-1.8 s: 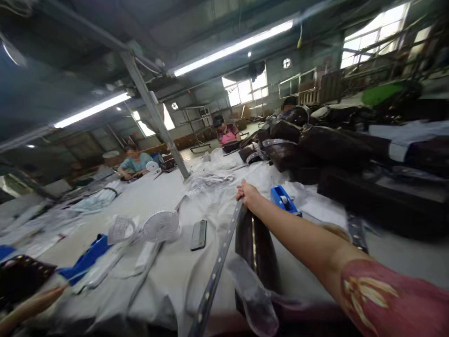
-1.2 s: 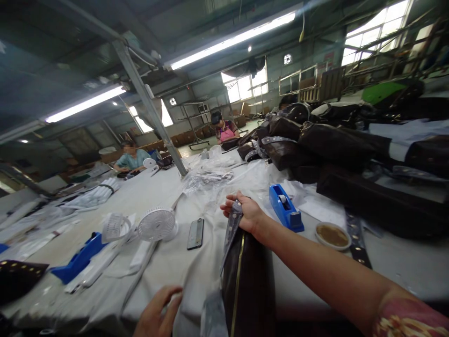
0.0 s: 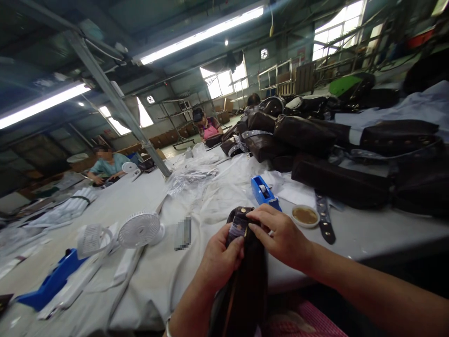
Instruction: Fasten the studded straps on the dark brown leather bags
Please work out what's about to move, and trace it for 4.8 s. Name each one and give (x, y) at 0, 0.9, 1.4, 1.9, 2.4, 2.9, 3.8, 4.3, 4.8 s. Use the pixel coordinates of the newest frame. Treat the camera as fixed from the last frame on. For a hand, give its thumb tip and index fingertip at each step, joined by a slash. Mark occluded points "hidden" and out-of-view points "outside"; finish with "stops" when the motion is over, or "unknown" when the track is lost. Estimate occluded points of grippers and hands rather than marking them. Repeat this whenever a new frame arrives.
dark brown leather bag with studded straps: (244, 276) (246, 283) (244, 292) (247, 286) (246, 276) (249, 278) (251, 280) (250, 278) (247, 279)
left hand: (244, 238)/(244, 237) (249, 242)/(251, 237) (247, 241)/(246, 237) (251, 239)/(235, 218) (245, 241)/(246, 230) (251, 241)/(252, 229) (252, 240)/(254, 233) (248, 236)/(253, 236) (250, 236)/(251, 236)
right hand: (254, 226)/(245, 220) (251, 226)/(251, 232) (245, 239)/(226, 234) (244, 218)/(240, 220) (253, 216)/(249, 214) (254, 217)/(258, 225) (255, 218)/(255, 220) (254, 217)/(259, 221) (254, 213)/(258, 216)

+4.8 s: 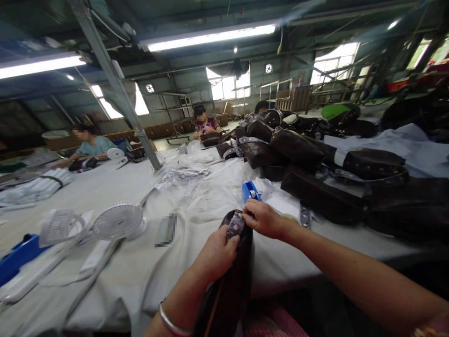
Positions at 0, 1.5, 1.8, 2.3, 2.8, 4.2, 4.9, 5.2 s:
dark brown leather bag with studded straps: (230, 279) (233, 274) (236, 272) (237, 272) (236, 274) (166, 300) (162, 287) (174, 273)
right hand: (245, 215)/(247, 219) (248, 215)/(242, 212) (245, 214)/(240, 214) (253, 217)/(236, 210) (238, 224)/(237, 223) (178, 219)/(171, 222) (204, 253)/(206, 255) (195, 245)/(198, 247)

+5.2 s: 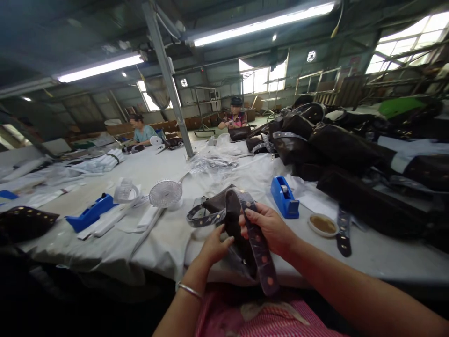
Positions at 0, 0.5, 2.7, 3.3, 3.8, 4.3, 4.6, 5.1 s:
dark brown leather bag with studded straps: (228, 229) (245, 218) (239, 215) stops
right hand: (247, 211)/(246, 215) (241, 213)/(236, 216) (227, 257)/(226, 257) (228, 271)/(231, 281) (225, 262)/(232, 271) (229, 285)/(233, 284) (226, 267)/(237, 274) (226, 274)/(231, 283)

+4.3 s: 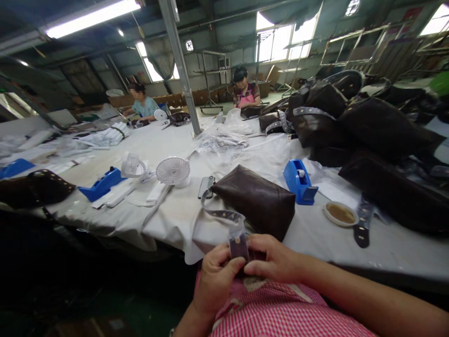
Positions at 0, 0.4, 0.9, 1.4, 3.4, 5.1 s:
dark brown leather bag with studded straps: (255, 198) (256, 199) (255, 199) (253, 200) (240, 200) (258, 211)
left hand: (245, 259)/(247, 255) (247, 267)/(249, 263) (241, 259)/(242, 258) (222, 255)/(227, 261) (212, 235)/(217, 235) (249, 205)/(250, 208)
right hand: (246, 270)/(248, 267) (242, 252)/(252, 258) (241, 258)/(244, 265) (232, 265)/(230, 265) (201, 195)/(208, 199) (251, 162)/(261, 166)

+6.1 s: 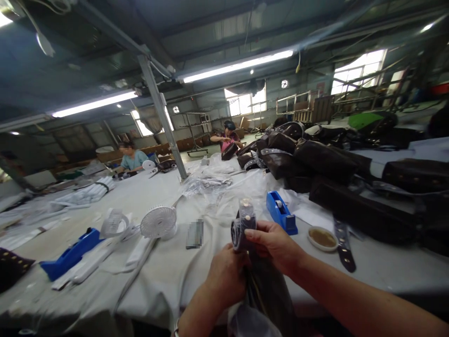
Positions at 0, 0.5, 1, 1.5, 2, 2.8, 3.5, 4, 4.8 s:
left hand: (242, 270)/(251, 270) (246, 241)/(249, 248) (256, 242)/(259, 252) (252, 249)/(254, 252) (242, 248)/(241, 243) (246, 239)/(242, 235) (252, 231)/(251, 240) (243, 229)/(248, 242) (243, 235)/(246, 249)
right hand: (245, 233)/(244, 236) (255, 251)/(256, 256) (256, 262)/(255, 267) (258, 238)/(266, 257) (249, 239)/(252, 245) (249, 235)/(252, 244) (247, 240)/(254, 251) (257, 230)/(253, 229) (246, 220)/(245, 234)

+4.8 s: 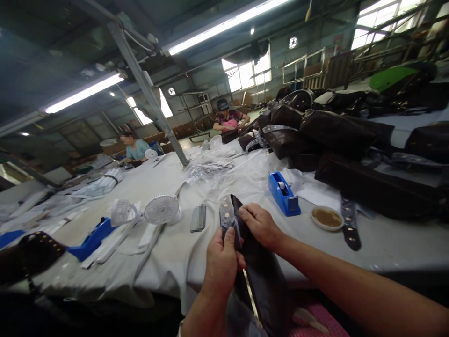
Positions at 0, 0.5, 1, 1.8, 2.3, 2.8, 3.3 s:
dark brown leather bag with studded straps: (254, 267) (250, 274) (245, 274) (245, 270) (243, 270) (238, 273) (240, 267)
left hand: (234, 225)/(238, 238) (239, 246)/(240, 241) unknown
right hand: (238, 209)/(238, 222) (233, 229)/(234, 233) (235, 232)/(235, 236) (242, 261)/(249, 270) (241, 259)/(239, 263) (239, 257)/(241, 265) (239, 256)/(239, 262)

